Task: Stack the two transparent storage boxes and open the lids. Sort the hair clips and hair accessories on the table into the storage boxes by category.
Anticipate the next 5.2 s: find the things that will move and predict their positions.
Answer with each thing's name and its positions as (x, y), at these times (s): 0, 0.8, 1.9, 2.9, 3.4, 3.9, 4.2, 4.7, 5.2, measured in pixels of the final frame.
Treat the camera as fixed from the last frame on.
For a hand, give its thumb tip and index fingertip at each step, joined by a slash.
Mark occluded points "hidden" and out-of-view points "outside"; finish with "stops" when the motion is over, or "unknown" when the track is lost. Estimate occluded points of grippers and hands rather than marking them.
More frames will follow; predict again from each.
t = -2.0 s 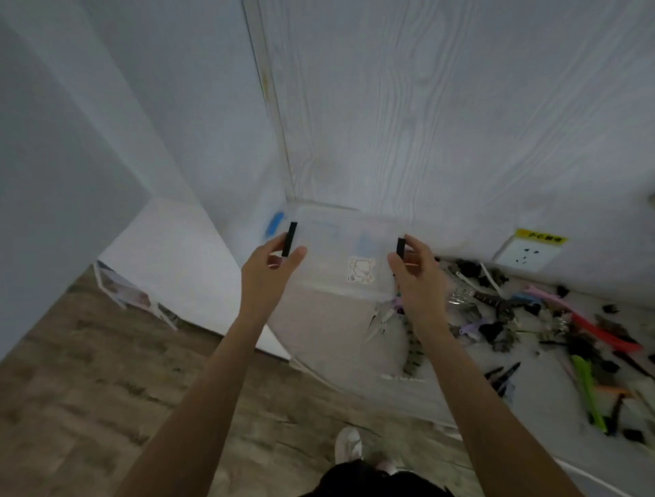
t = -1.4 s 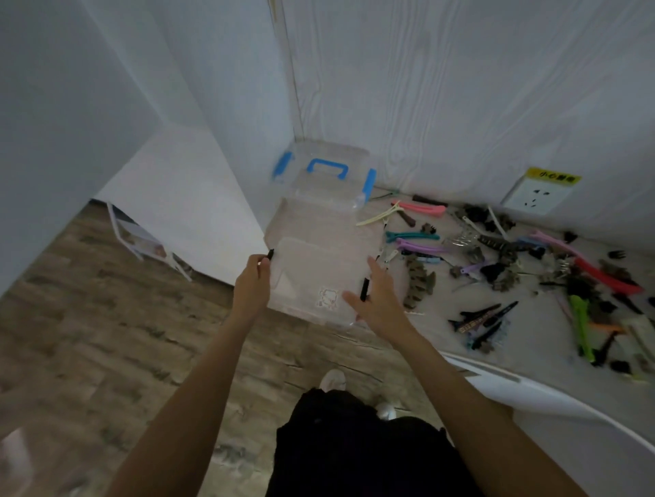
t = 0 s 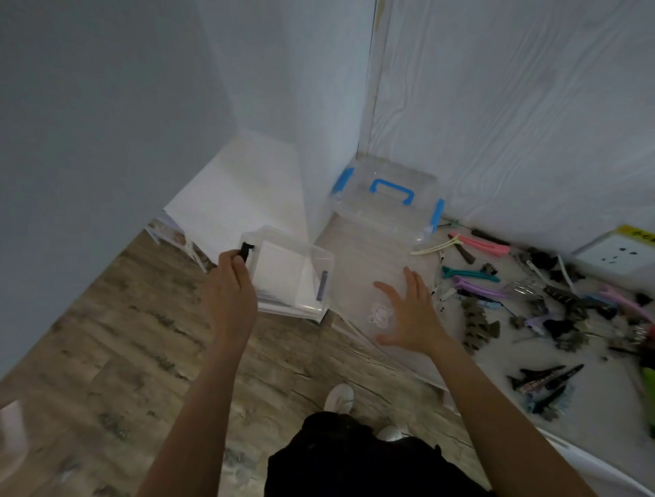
clear storage box with black latches: (287, 275) (364, 279) (369, 275) stops
clear lid with blue handle: (390, 193) (390, 193) (408, 205) (415, 181) stops
olive wavy claw clip: (477, 326) (477, 326) (477, 326) (477, 326) (477, 326) (478, 320) (468, 313) (468, 313) (533, 325)
left hand: (233, 257)/(239, 257) (314, 251)/(320, 253) (348, 211)/(343, 212) (374, 228)/(367, 208) (377, 231)/(370, 209) (482, 362)/(486, 332) (462, 357)/(473, 346) (497, 334)/(451, 298) (570, 341)/(529, 300)
right hand: (372, 335)/(377, 280) (412, 276)/(414, 269) (406, 251)/(414, 228) (457, 196)/(459, 172) (430, 238)/(442, 217) (524, 389)/(569, 378) (528, 368)/(555, 355) (552, 385)/(580, 354) outside

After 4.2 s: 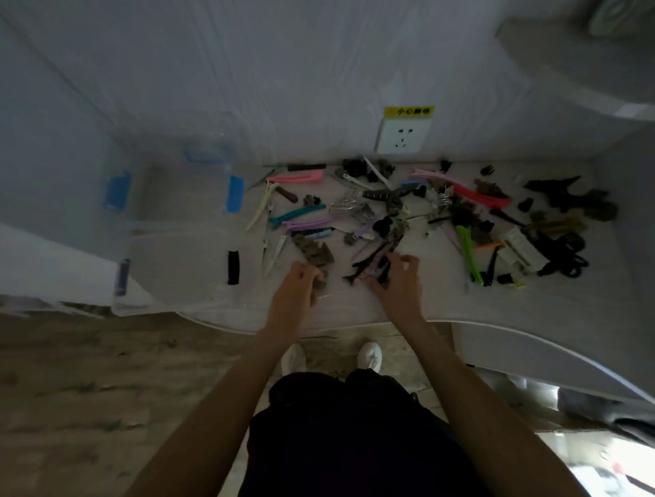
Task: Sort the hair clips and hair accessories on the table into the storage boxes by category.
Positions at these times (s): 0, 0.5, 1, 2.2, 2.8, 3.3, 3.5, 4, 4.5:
olive wavy claw clip: (314, 251) (314, 251) (370, 232) (346, 216) (205, 179) (189, 205) (190, 203) (207, 201) (209, 193)
cream rectangular claw clip: (523, 251) (523, 251) (523, 248) (416, 212) (340, 193) (206, 167) (206, 186) (221, 193) (221, 193)
black looped claw clip: (562, 254) (562, 254) (570, 245) (481, 204) (481, 204) (481, 204) (481, 204) (481, 204) (474, 209)
left hand: (312, 297)/(317, 282) (327, 263)/(287, 246) (389, 237)/(353, 213) (360, 223)/(355, 202) (192, 183)/(183, 172) (187, 206)/(182, 191) (182, 201)/(179, 188) (197, 179)/(194, 169) (419, 215)/(421, 195)
right hand: (369, 276)/(388, 253) (390, 281)/(404, 242) (517, 254)/(544, 246) (413, 220)/(434, 193) (335, 184)/(339, 176) (199, 169)/(206, 152) (197, 186)/(206, 164) (299, 178)/(300, 166) (478, 221)/(488, 195)

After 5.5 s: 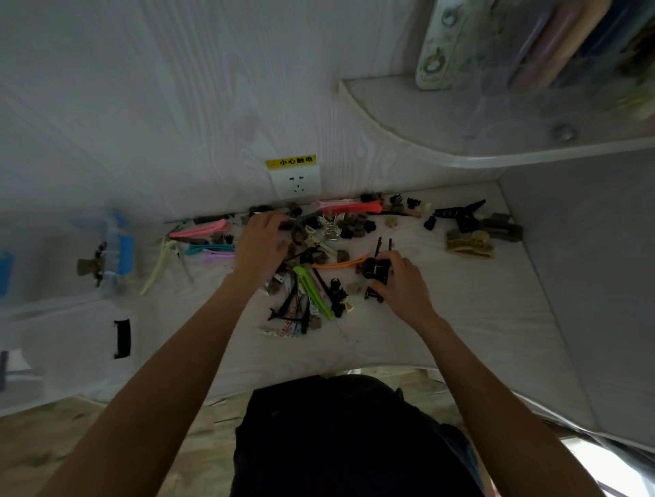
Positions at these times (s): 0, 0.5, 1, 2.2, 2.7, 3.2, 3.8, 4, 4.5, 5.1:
brown looped claw clip: (299, 234) (294, 221) (64, 253) (28, 281) (39, 284) (50, 287) stops
black looped claw clip: (377, 270) (360, 262) (182, 229) (69, 274) (71, 275) stops
black pointed claw clip: (461, 214) (461, 214) (461, 214) (461, 214) (461, 214) (461, 214) (430, 214) (425, 213) (396, 224) (299, 222)
tan claw clip: (469, 244) (469, 244) (469, 244) (469, 244) (469, 244) (469, 244) (424, 255) (394, 276) (403, 292) (367, 275)
dark olive rectangular claw clip: (500, 227) (500, 227) (500, 227) (500, 227) (500, 227) (500, 227) (440, 241) (407, 256) (351, 269) (351, 269)
left hand: (285, 240)/(284, 218) (284, 225)/(281, 213) (59, 255)/(35, 230) outside (27, 251)/(47, 240) (335, 257)/(339, 234) (431, 266)/(431, 212) (407, 234)/(420, 202) (395, 230)/(409, 221) (290, 215)/(296, 207)
right hand: (368, 281)/(377, 260) (358, 273)/(361, 250) (180, 245)/(191, 219) (69, 267)/(74, 252) (75, 255)/(69, 241) (407, 274)/(409, 262) (430, 248)/(435, 233) (392, 276)/(398, 251) (397, 290)/(419, 266) (370, 280)/(367, 258)

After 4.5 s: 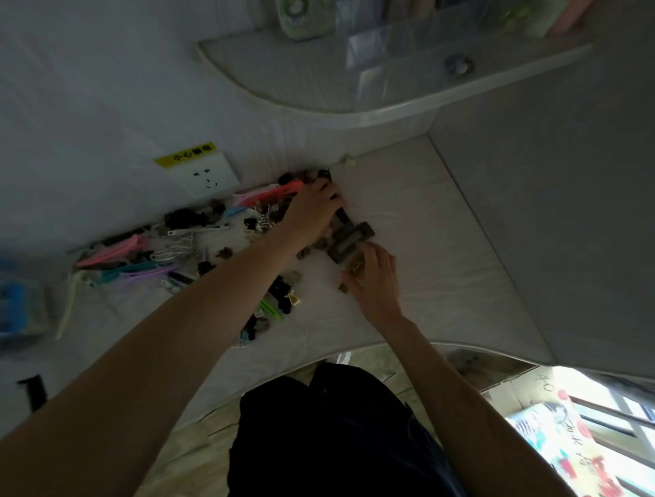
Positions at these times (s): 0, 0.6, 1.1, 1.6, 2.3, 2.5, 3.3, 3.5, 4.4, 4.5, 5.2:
black pointed claw clip: (334, 200) (222, 221) (40, 238) outside outside outside stops
tan claw clip: (352, 271) (314, 260) (179, 260) (29, 282) outside stops
dark olive rectangular claw clip: (349, 241) (349, 241) (349, 241) (349, 241) (349, 241) (349, 241) (284, 245) (261, 245) (78, 263) (26, 270) outside
silver metal claw clip: (174, 251) (174, 251) (174, 251) (174, 251) (174, 251) (174, 253) (174, 262) (173, 259) outside outside outside
left hand: (329, 208)/(343, 195) (199, 216)/(206, 206) (38, 268)/outside outside outside outside (174, 270)/(169, 242) (182, 269)/(171, 242) outside outside outside
right hand: (342, 271)/(360, 240) (312, 267)/(304, 244) (129, 279)/(130, 251) outside outside (8, 285)/(5, 278) (268, 258)/(289, 246) (249, 259)/(263, 241) (70, 285)/(79, 250) (21, 293)/(35, 260) outside

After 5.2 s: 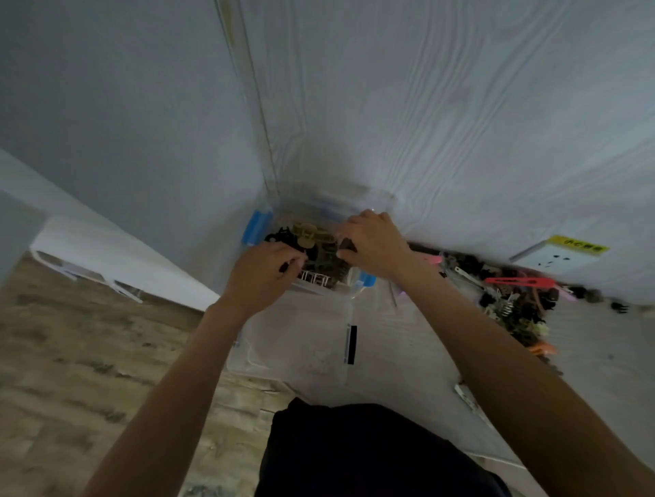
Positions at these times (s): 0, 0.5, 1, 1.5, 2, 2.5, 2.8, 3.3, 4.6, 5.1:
dark olive rectangular claw clip: (338, 249) (327, 247) (342, 252) (358, 243) stops
silver metal claw clip: (313, 277) (320, 281) (326, 280) (333, 279) stops
long teal hair clip: hidden hidden hidden hidden (448, 289) (428, 297) (429, 297) (445, 276) (323, 327) (306, 343)
long purple hair clip: hidden hidden hidden hidden (449, 296) (434, 303) (442, 304) (445, 301) (349, 321) (291, 351)
long green hair clip: (525, 383) (525, 383) (525, 383) (525, 383) (506, 369) (519, 349) (515, 344) (539, 297) (448, 297) (288, 305)
long orange hair clip: (541, 349) (541, 349) (541, 349) (541, 349) (541, 349) (515, 359) (507, 357) (536, 281) (433, 330) (280, 295)
long red hair clip: (520, 282) (520, 282) (520, 282) (520, 282) (520, 282) (520, 282) (520, 282) (498, 281) (410, 288) (263, 297)
left hand: (302, 258)/(305, 259) (314, 266)/(308, 275) (332, 252)/(335, 229) (349, 238)/(349, 215) (436, 300)/(442, 273) (435, 306)/(427, 288) (433, 301)/(423, 296) (433, 282)/(432, 273) (323, 328)/(322, 317) (250, 311)/(249, 298)
right hand: (340, 250)/(335, 233) (353, 250)/(341, 254) (357, 261)/(359, 256) (389, 260)/(386, 249) (509, 388)/(513, 368) (527, 358)/(529, 340) (514, 379)/(523, 359) (540, 305)/(548, 285) (418, 296)/(410, 299) (287, 309)/(288, 297)

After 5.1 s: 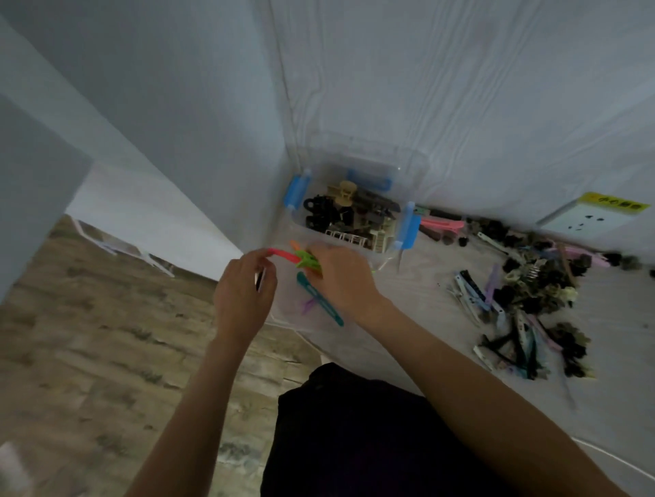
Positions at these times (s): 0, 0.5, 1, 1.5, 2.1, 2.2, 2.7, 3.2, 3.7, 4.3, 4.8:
long green hair clip: (308, 260) (349, 297) (349, 297) (349, 297) (349, 297) (349, 297) (349, 297) (349, 297) (349, 297) (349, 297) hidden
long orange hair clip: (300, 250) (348, 284) (348, 284) (348, 284) (348, 284) (348, 284) (348, 284) (348, 284) (348, 284) (348, 284) hidden
long red hair clip: (285, 255) (331, 273) stops
long pink hair clip: (442, 223) (442, 223) (440, 220) (465, 252) (421, 261) (423, 262) (439, 271) (444, 272) (388, 275) (323, 307) (282, 307)
long pale yellow hair clip: (453, 251) (453, 251) (453, 251) (453, 251) (467, 261) (470, 262) (480, 269) (476, 267) (420, 269) (330, 292) (281, 300)
bunch of slim pastel hair clips: (476, 294) (476, 294) (476, 294) (476, 294) (459, 293) (458, 293) (487, 278) (478, 279) (470, 278) (373, 254) hidden
left hand: (272, 265)/(271, 254) (346, 257)/(349, 247) (441, 243)/(451, 213) (447, 259)/(446, 249) (412, 277)/(405, 264) (413, 278)/(406, 273) (438, 281)/(433, 263) (447, 283)/(437, 272) (391, 282)/(391, 261) (336, 313)/(325, 282) (350, 291)/(353, 280)
right hand: (306, 265)/(307, 254) (382, 281)/(372, 270) (509, 293)/(514, 274) (493, 296)/(509, 294) (462, 307)/(472, 297) (463, 317)/(472, 298) (493, 281)/(493, 274) (486, 287)/(493, 280) (479, 287)/(483, 284) (363, 262)/(367, 268) (366, 285)/(364, 273)

